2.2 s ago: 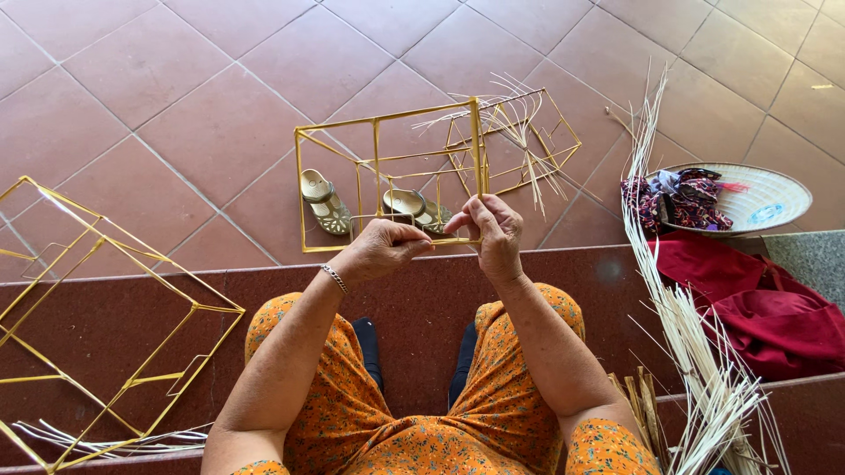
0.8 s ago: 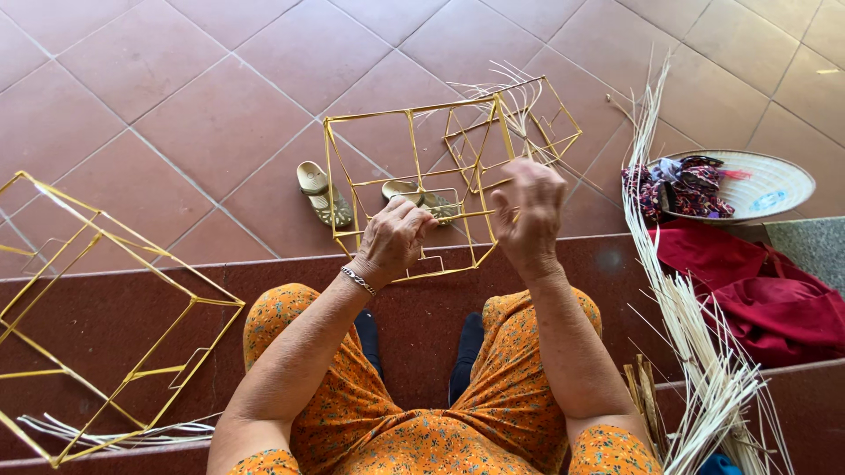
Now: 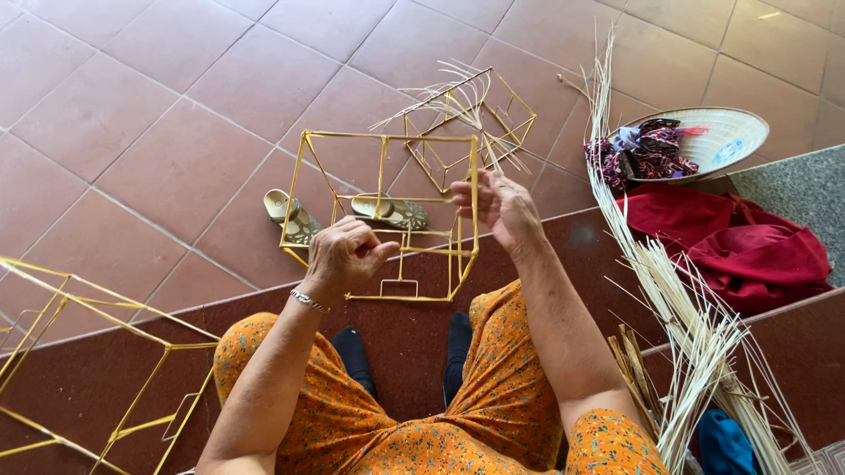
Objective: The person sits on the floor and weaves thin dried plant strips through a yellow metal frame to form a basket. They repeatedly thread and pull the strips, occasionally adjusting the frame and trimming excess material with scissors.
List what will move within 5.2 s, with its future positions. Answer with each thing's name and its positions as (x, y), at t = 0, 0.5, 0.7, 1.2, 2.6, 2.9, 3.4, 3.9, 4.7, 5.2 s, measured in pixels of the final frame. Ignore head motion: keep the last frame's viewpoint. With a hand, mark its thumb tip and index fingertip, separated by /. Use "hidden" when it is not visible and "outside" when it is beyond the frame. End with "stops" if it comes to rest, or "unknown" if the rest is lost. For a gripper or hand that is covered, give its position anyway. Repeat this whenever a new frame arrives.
yellow box-shaped stick frame: (385, 211) (382, 212) (382, 213) (383, 209) (382, 191) (418, 191) (416, 191) (363, 221) (392, 186) (399, 186)
left hand: (397, 248)/(369, 252) (379, 254)/(352, 255) (381, 255)/(352, 256) (384, 264)/(355, 266) (380, 232)/(373, 217) (422, 249)/(424, 238) (381, 217)/(389, 219) (328, 192)/(347, 190) (340, 228)/(359, 211) (360, 230)/(365, 231)
right hand: (493, 173)/(472, 174) (474, 169)/(464, 174) (467, 166)/(464, 173) (478, 161)/(467, 158) (417, 200)/(413, 199) (416, 189)/(412, 185) (476, 163)/(485, 156) (431, 218)/(428, 217) (482, 181)/(477, 181) (486, 181)/(482, 181)

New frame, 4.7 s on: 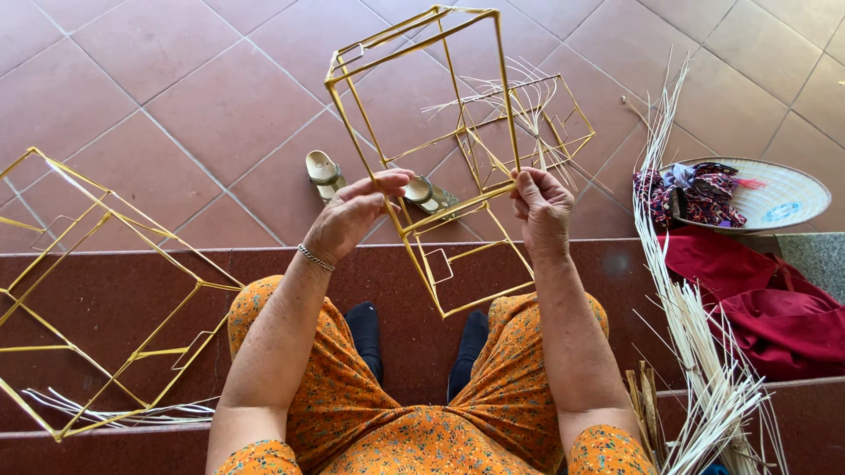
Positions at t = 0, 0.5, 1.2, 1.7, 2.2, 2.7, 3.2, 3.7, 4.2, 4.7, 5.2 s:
yellow box-shaped stick frame: (433, 161) (439, 163) (434, 174) (432, 170) (397, 195) (382, 208) (363, 165) (366, 137) (376, 128) (442, 118) (438, 141)
left hand: (376, 191)/(397, 179) (393, 198)/(397, 201) (394, 205)/(364, 164) (453, 209)/(451, 195) (439, 207)/(435, 200) (401, 181)/(399, 171) (383, 161)/(372, 162) (373, 168)/(362, 163) (385, 176)/(383, 177) (381, 192)/(376, 191) (400, 211)/(391, 209)
right hand: (522, 174)/(516, 174) (526, 175)/(521, 175) (499, 176)/(501, 172) (493, 180)/(492, 175) (457, 197)/(455, 173) (471, 230)/(485, 204) (518, 196)/(517, 200) (506, 188)/(503, 183) (530, 182)/(525, 184) (570, 178)/(562, 179) (549, 182)/(543, 182)

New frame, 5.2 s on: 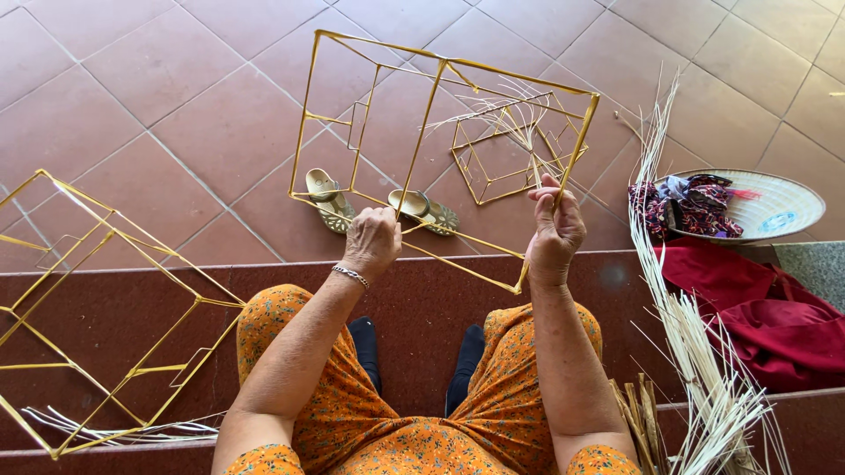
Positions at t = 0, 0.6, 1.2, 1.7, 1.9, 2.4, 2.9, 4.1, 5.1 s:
yellow box-shaped stick frame: (436, 156) (386, 192) (352, 198) (371, 178) (393, 149) (403, 137) (392, 169) (383, 227) (406, 212)
left hand: (399, 224)/(390, 222) (370, 162)/(380, 158) (341, 157)/(355, 161) (382, 192)/(385, 211) (368, 181)/(392, 198) (441, 224)/(436, 215) (449, 239)/(443, 237) (457, 266)/(447, 261) (354, 218)/(365, 223)
right hand: (545, 195)/(538, 195) (500, 218)/(500, 221) (480, 235)/(484, 218) (514, 202)/(492, 212) (519, 204)/(501, 212) (521, 203)/(502, 212) (491, 209)/(481, 218) (474, 189)/(462, 190) (465, 190)/(453, 195)

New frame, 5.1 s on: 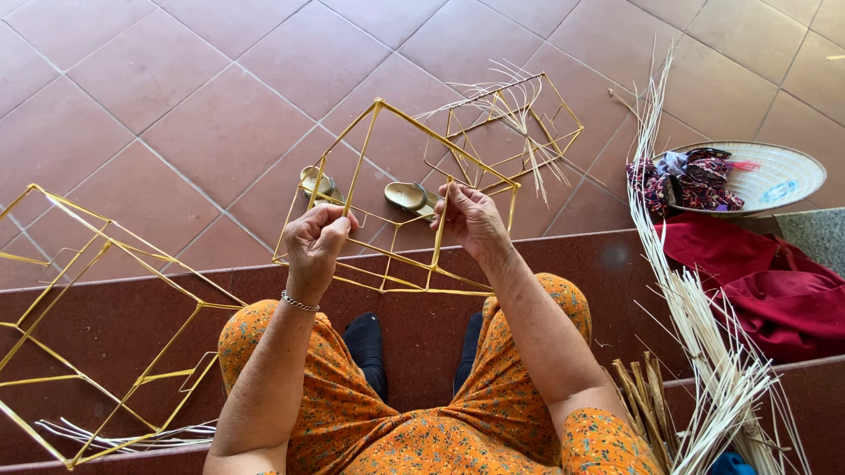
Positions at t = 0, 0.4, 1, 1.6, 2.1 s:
yellow box-shaped stick frame: (396, 211) (400, 207) (391, 199) (384, 194) (396, 190)
left hand: (342, 221)/(354, 225) (340, 208)/(353, 213) (338, 194)/(351, 197) (287, 191)/(297, 196) (294, 201)/(299, 210)
right hand: (455, 185)/(443, 191) (453, 197)/(445, 190) (436, 221)/(429, 230) (476, 205)/(464, 209) (497, 178)/(480, 183)

